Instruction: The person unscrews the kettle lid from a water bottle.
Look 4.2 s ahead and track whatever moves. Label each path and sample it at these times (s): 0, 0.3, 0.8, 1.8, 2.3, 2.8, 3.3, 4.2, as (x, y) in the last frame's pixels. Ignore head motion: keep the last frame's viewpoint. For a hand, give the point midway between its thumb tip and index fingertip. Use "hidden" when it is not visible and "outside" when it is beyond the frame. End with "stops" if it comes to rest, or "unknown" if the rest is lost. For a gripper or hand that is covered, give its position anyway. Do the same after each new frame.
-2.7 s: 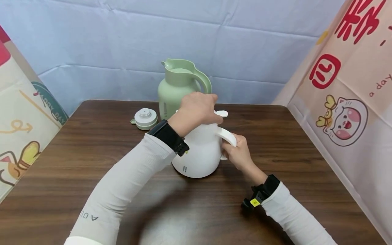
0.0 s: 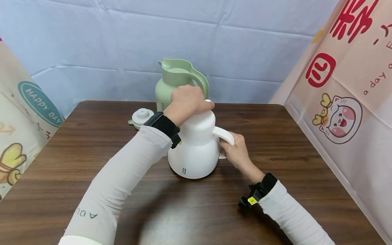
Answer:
left hand: (210, 105) (211, 101) (207, 105) (199, 100) (197, 101) (188, 103) (187, 105) (181, 114)

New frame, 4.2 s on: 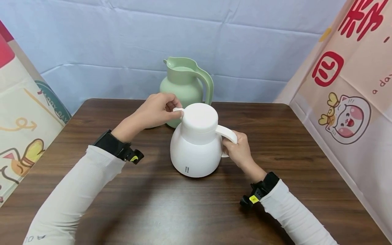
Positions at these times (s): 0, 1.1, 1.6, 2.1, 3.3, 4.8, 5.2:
white kettle lid: (200, 116) (202, 116) (201, 116) (202, 117) (201, 117) (203, 115) (205, 110)
left hand: (186, 112) (188, 124) (190, 125) (196, 127) (206, 119) (220, 117) (220, 111)

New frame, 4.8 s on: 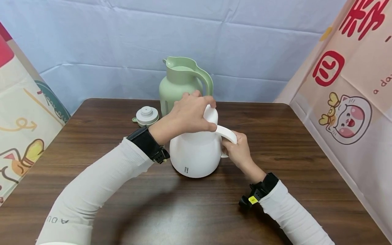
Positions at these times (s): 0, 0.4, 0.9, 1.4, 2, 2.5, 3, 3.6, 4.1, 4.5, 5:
white kettle lid: (202, 115) (204, 110) (203, 111) (193, 108) (169, 116) (153, 127) (143, 143) (145, 147) (145, 147) (147, 149) (148, 153)
left hand: (219, 117) (219, 111) (219, 113) (207, 109) (183, 113) (166, 124) (160, 140) (158, 150) (157, 144) (158, 145) (157, 142)

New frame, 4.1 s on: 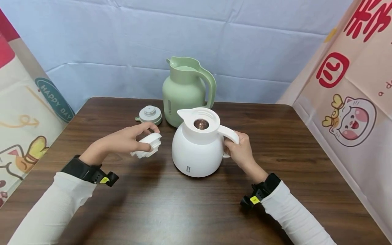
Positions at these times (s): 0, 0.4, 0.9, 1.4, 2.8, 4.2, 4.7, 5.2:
white kettle lid: (148, 145) (150, 147) (150, 150) (155, 154) (153, 155) (157, 155) stops
left hand: (159, 142) (161, 143) (159, 140) (158, 139) (152, 146) (153, 148) (157, 147) (160, 152)

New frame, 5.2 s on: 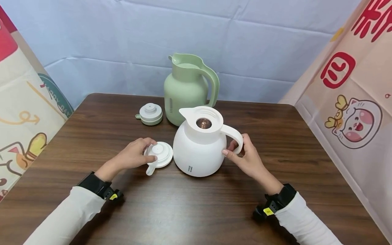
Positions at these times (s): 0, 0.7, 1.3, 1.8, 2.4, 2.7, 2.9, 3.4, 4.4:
white kettle: (201, 142) (205, 142) (215, 140) (223, 138) (232, 134) (235, 131) (238, 127) (241, 122) hidden
white kettle lid: (159, 154) (164, 155) (172, 154) (180, 154) (185, 150) (188, 149) (192, 147) (200, 143) hidden
left hand: (161, 151) (165, 154) (174, 153) (182, 153) (187, 149) (190, 148) (194, 146) (202, 141) unknown
right hand: (233, 148) (236, 151) (246, 149) (255, 147) (263, 143) (266, 140) (268, 137) (270, 132) unknown

